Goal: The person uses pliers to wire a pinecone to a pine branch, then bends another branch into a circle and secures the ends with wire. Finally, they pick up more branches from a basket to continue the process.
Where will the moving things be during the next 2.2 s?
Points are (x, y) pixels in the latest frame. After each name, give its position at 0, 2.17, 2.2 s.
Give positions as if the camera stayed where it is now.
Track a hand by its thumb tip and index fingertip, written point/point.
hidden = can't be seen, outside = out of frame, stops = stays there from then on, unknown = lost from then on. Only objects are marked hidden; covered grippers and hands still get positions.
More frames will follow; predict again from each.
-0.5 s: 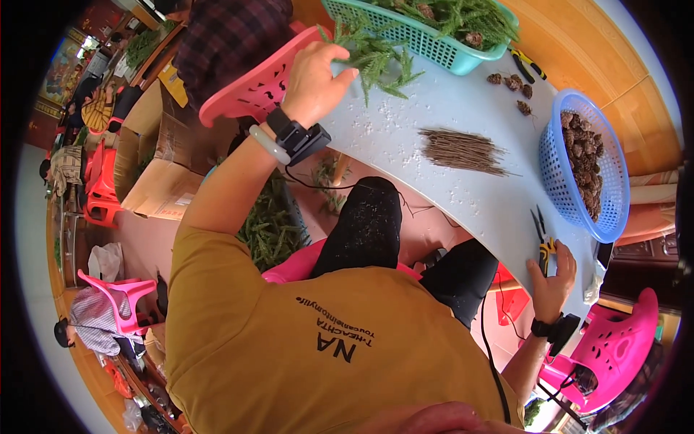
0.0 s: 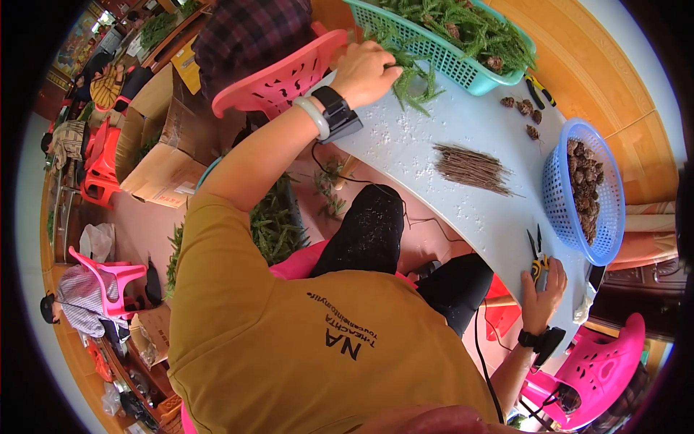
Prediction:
green pine sprig: (408, 76) (505, 246) (503, 246)
left hand: (398, 77)/(388, 62) (478, 242)/(487, 228) (478, 242)/(487, 231)
right hand: (528, 277)/(553, 258) (497, 273)/(512, 245) (497, 274)/(514, 247)

